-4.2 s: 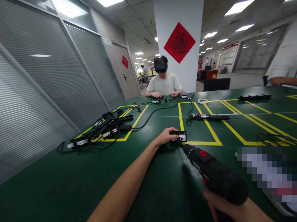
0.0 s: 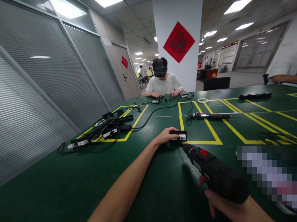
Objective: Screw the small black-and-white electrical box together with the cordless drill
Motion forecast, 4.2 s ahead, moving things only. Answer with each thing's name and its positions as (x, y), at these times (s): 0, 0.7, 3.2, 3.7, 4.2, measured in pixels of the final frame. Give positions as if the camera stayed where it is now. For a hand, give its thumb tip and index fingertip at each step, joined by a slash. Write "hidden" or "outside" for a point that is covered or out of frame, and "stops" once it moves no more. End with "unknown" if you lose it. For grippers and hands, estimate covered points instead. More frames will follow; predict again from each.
left hand: (179, 137)/(180, 132) (179, 136)/(180, 132) (179, 137)/(180, 132) (179, 137)/(180, 129) (156, 125)/(171, 128)
right hand: (203, 193)/(198, 184) (202, 194)/(206, 193) unknown

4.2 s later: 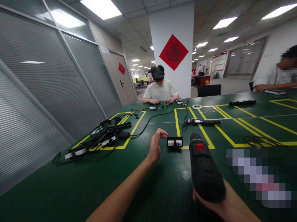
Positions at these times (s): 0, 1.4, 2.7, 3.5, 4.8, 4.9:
black and red cordless drill: (206, 173) (139, 168) (144, 164) stops
left hand: (156, 133)/(168, 136) (145, 180)/(154, 176) (149, 173)/(156, 173) (149, 172)/(156, 172) stops
right hand: (194, 192)/(191, 173) (178, 143)/(175, 138) (178, 141)/(176, 138) stops

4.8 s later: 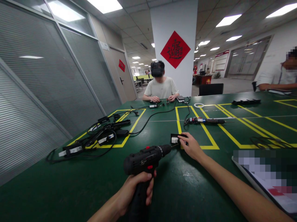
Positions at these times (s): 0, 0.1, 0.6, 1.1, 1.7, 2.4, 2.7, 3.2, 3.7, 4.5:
left hand: (150, 174)/(156, 176) (150, 173)/(156, 175) (150, 173)/(157, 174) (151, 173)/(157, 173) (150, 173)/(156, 176) (151, 173)/(157, 175) (151, 173)/(156, 175) (152, 174)/(158, 174) (154, 174)/(158, 176) (155, 172)/(161, 172)

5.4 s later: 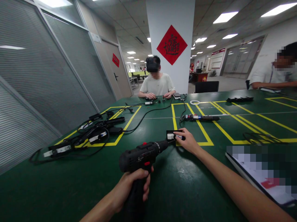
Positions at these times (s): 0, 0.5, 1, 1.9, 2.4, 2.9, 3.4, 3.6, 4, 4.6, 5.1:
left hand: (148, 170)/(153, 170) (147, 170)/(152, 171) (146, 173)/(152, 172) (145, 173)/(151, 172) (147, 173)/(152, 173) (145, 172)/(152, 170) (148, 172)/(154, 173) (148, 173)/(153, 174) (149, 175)/(155, 172) (148, 174)/(153, 177) (152, 176)/(155, 180)

